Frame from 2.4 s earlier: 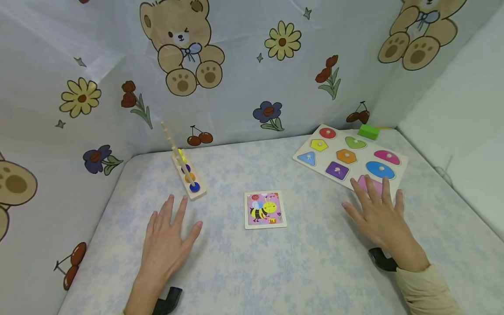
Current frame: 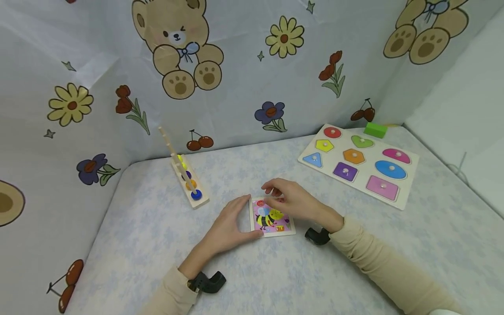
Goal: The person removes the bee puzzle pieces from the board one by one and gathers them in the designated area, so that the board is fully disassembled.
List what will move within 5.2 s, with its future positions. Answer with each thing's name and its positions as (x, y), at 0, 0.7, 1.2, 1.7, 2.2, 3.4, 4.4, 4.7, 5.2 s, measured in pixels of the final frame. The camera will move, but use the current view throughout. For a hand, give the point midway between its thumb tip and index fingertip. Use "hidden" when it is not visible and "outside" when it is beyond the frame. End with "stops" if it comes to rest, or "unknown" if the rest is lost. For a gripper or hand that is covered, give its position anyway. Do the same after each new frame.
pink corner jigsaw piece with red motif: (259, 204) (259, 204) (259, 204) (259, 206) (259, 204) (258, 205) (265, 203) (269, 203) (275, 202)
right hand: (267, 196) (263, 206) (262, 208) (261, 208) (261, 207) (259, 206) (266, 205) (270, 206) (276, 203)

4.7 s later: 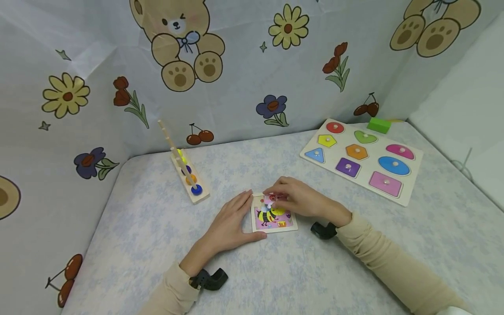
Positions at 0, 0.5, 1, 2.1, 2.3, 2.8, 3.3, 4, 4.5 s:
pink corner jigsaw piece with red motif: (271, 199) (277, 198) (284, 196) (296, 197) (295, 197) (296, 198) (295, 198) hidden hidden
right hand: (271, 202) (278, 199) (286, 198) (298, 200) (298, 199) (296, 198) (290, 194) (276, 197) (269, 200)

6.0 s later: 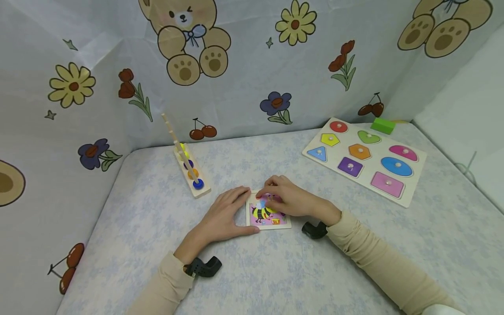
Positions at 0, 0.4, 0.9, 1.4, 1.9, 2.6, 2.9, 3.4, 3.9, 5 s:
pink edge jigsaw piece with bee antennae: (266, 197) (266, 197) (265, 198) (265, 198) (265, 197) (266, 196) (267, 195) (272, 196) (279, 194) (300, 190)
right hand: (265, 202) (264, 202) (263, 202) (264, 203) (264, 203) (267, 200) (268, 199) (274, 199) (281, 196) (302, 193)

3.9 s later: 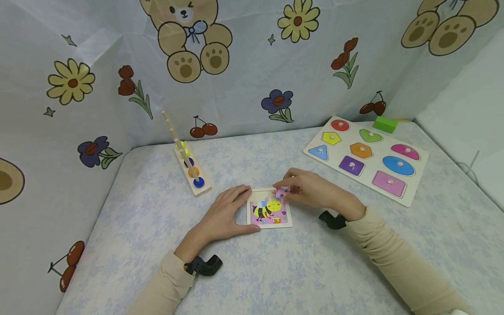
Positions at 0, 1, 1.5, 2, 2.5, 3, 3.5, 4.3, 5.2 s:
pink edge jigsaw piece with bee antennae: (280, 192) (301, 189) (309, 190) (313, 191) (313, 192) (313, 192) hidden hidden hidden
right hand: (282, 195) (303, 192) (311, 193) (315, 194) (316, 195) (311, 192) (299, 188) (281, 199) (279, 202)

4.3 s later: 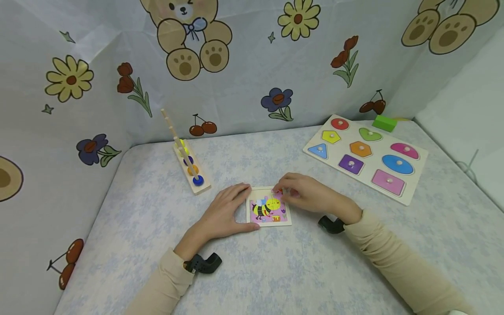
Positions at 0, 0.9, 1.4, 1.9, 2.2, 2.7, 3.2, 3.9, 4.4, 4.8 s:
pink corner jigsaw piece with yellow tab: (278, 193) (278, 195) (278, 194) (278, 194) (277, 193) (278, 194) (278, 193) (280, 192) (284, 189) (287, 187)
right hand: (281, 197) (278, 200) (278, 201) (278, 201) (277, 196) (279, 196) (280, 195) (282, 194) (284, 191) (288, 189)

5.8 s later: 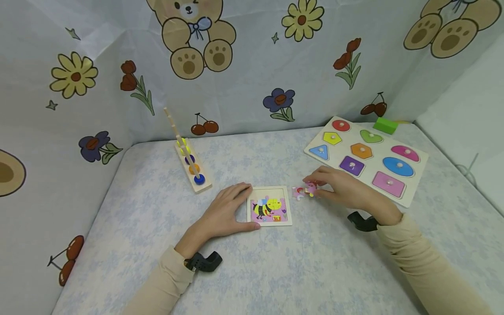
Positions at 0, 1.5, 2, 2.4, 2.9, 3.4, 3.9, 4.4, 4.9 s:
pink corner jigsaw piece with yellow tab: (310, 188) (330, 192) stops
right hand: (313, 190) (332, 194) (330, 190) (323, 185) (304, 186) (286, 191) (268, 200) (261, 204) (258, 206)

